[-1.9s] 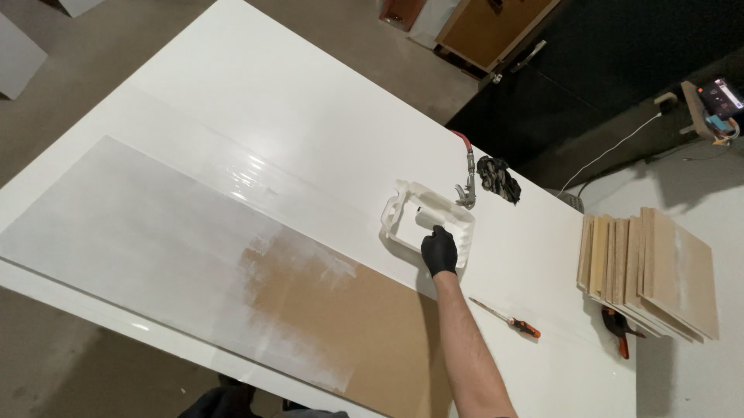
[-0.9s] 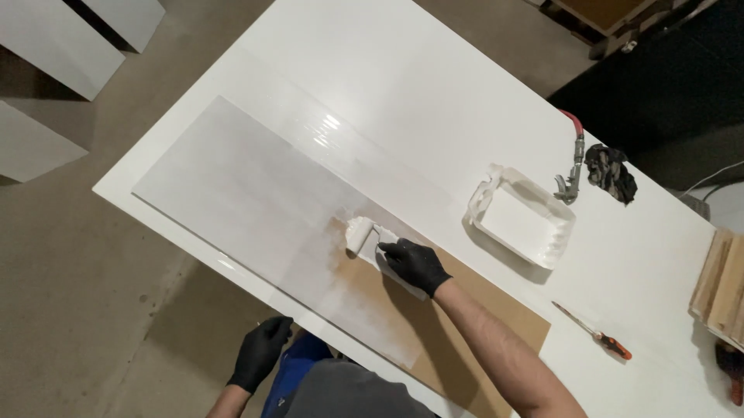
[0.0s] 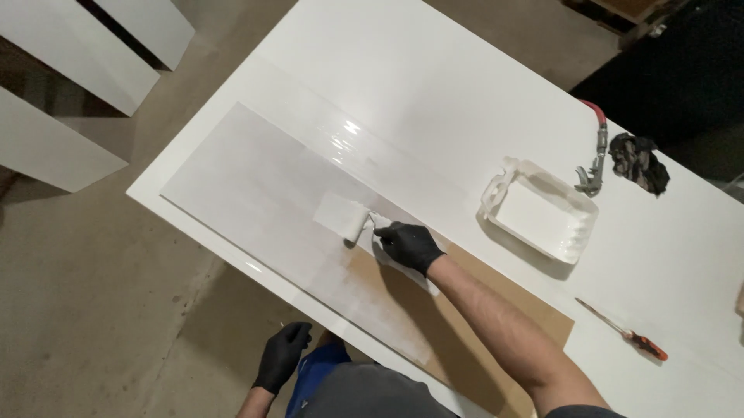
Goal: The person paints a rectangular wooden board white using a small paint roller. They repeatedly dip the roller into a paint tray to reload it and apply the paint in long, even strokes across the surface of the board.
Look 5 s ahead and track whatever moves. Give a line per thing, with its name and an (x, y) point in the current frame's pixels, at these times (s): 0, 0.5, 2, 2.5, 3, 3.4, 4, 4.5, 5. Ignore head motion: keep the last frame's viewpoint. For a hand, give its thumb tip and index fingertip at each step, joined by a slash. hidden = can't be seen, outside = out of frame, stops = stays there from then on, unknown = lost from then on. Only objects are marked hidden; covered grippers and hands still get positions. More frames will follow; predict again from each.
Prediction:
small white paint roller: (358, 225) (487, 314) (387, 239) (406, 247) (450, 289) (315, 235) (439, 322) (336, 265) (438, 345)
left hand: (306, 329)/(313, 329) (329, 338)/(331, 339) (335, 335)/(327, 346) (334, 334)/(330, 348) (334, 332)/(332, 346) (335, 332)/(326, 348) (335, 329)/(333, 340) (337, 333)/(333, 332) (338, 352)/(341, 364)
right hand: (385, 241)/(375, 235) (520, 340)/(508, 326) (411, 258)/(403, 250) (434, 265)/(422, 256) (480, 309)/(468, 299) (339, 252)/(330, 244) (466, 353)/(460, 338) (363, 291)/(358, 277) (470, 376)/(458, 363)

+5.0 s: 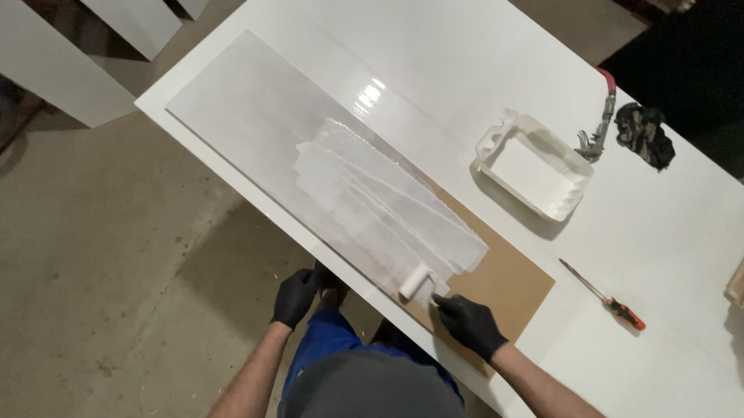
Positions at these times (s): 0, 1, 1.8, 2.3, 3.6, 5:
small white paint roller: (415, 281) (392, 280) (403, 292) (206, 142) (262, 146) (236, 102)
left hand: (316, 272)/(318, 287) (305, 319)/(307, 315) (296, 328)/(299, 324) (244, 308)/(247, 296) (265, 295)/(268, 293) (298, 252)/(296, 236)
right hand: (442, 312)/(432, 300) (417, 309)/(409, 296) (428, 321)/(420, 306) (228, 158)/(223, 154) (285, 166)/(278, 160) (259, 118)/(255, 113)

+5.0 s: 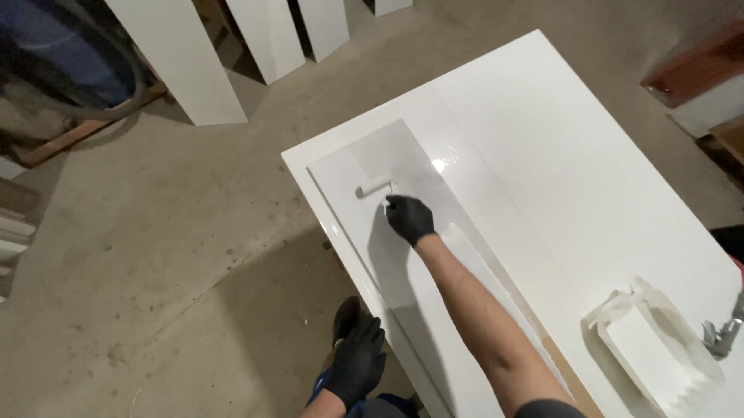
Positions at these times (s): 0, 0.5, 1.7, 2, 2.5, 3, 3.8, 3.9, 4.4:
small white paint roller: (375, 186) (418, 251) (406, 192) (498, 334) (450, 229) (407, 157) (479, 258) (456, 211) (409, 143)
left hand: (383, 353)/(384, 332) (385, 350)/(384, 335) (387, 348)/(383, 341) (387, 350)/(382, 347) (386, 346)/(383, 337) (384, 352)/(381, 342) stops
right hand: (392, 208)/(388, 200) (440, 279)/(433, 265) (427, 212)/(420, 204) (521, 370)/(514, 352) (466, 257)/(461, 245) (427, 175)/(422, 171) (497, 285)/(491, 275) (472, 236)/(466, 228) (428, 162)/(421, 158)

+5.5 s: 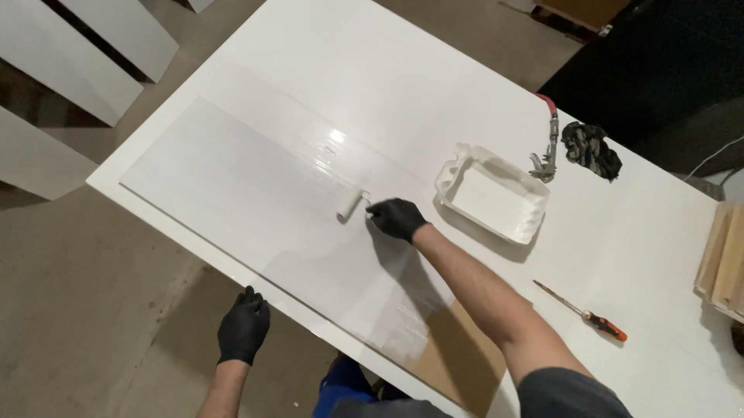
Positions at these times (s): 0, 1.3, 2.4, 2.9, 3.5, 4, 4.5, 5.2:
small white paint roller: (350, 203) (347, 198) (487, 182) (488, 182) (481, 217) (445, 275) (491, 318) (482, 336)
right hand: (374, 219)/(368, 214) (370, 213)/(365, 207) (494, 206)/(491, 210) (491, 202)/(487, 204) (498, 252)/(493, 236) (476, 301)/(463, 290) (525, 347)/(511, 330) (516, 365)/(501, 349)

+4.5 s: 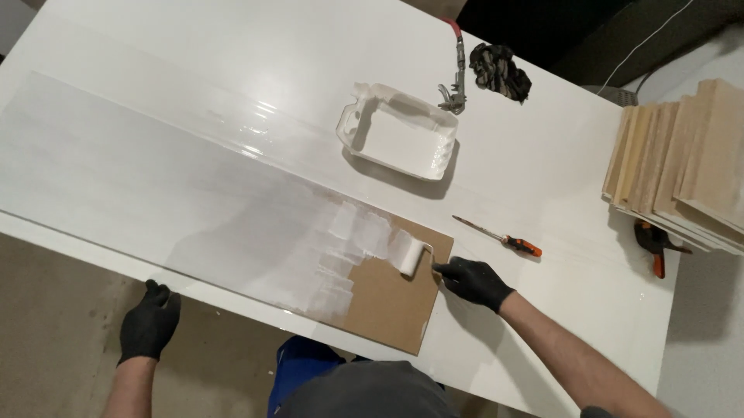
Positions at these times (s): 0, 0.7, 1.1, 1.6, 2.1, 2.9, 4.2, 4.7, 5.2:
small white paint roller: (413, 258) (405, 277) (358, 270) (311, 268) (310, 290) (303, 315) (311, 321) (273, 304) (401, 328)
right hand: (446, 279)/(432, 266) (438, 297)/(423, 285) (395, 294)/(381, 281) (350, 292)/(340, 281) (349, 313)/(341, 302) (337, 337)/(331, 319) (351, 338)/(339, 327) (306, 320)/(301, 312) (432, 346)/(419, 334)

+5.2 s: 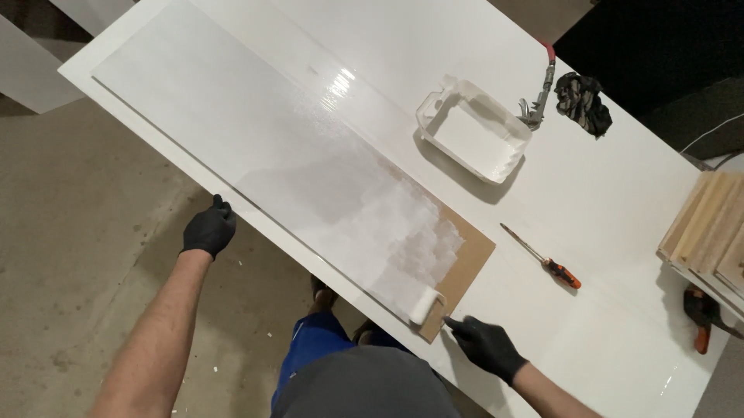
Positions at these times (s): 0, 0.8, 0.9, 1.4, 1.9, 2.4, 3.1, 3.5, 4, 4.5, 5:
small white paint roller: (424, 307) (429, 290) (415, 281) (373, 234) (324, 184) (425, 253) (442, 254) (366, 173) (402, 190) (460, 232) (464, 126)
left hand: (231, 214)/(225, 204) (229, 213)/(230, 210) (228, 213)/(229, 210) (228, 219)/(224, 206) (232, 214)/(225, 202) (228, 215)/(227, 209) (226, 214)/(222, 201) (225, 225)/(222, 207) (225, 219)/(217, 203) (225, 210)/(213, 199) (226, 230)/(224, 219)
right hand: (450, 331)/(441, 317) (455, 315)/(442, 301) (443, 310)/(432, 296) (402, 260)/(395, 250) (351, 210)/(346, 202) (449, 280)/(442, 269) (466, 279)/(459, 267) (389, 194)/(383, 185) (421, 215)/(417, 205) (486, 253)/(478, 242) (475, 141)/(471, 147)

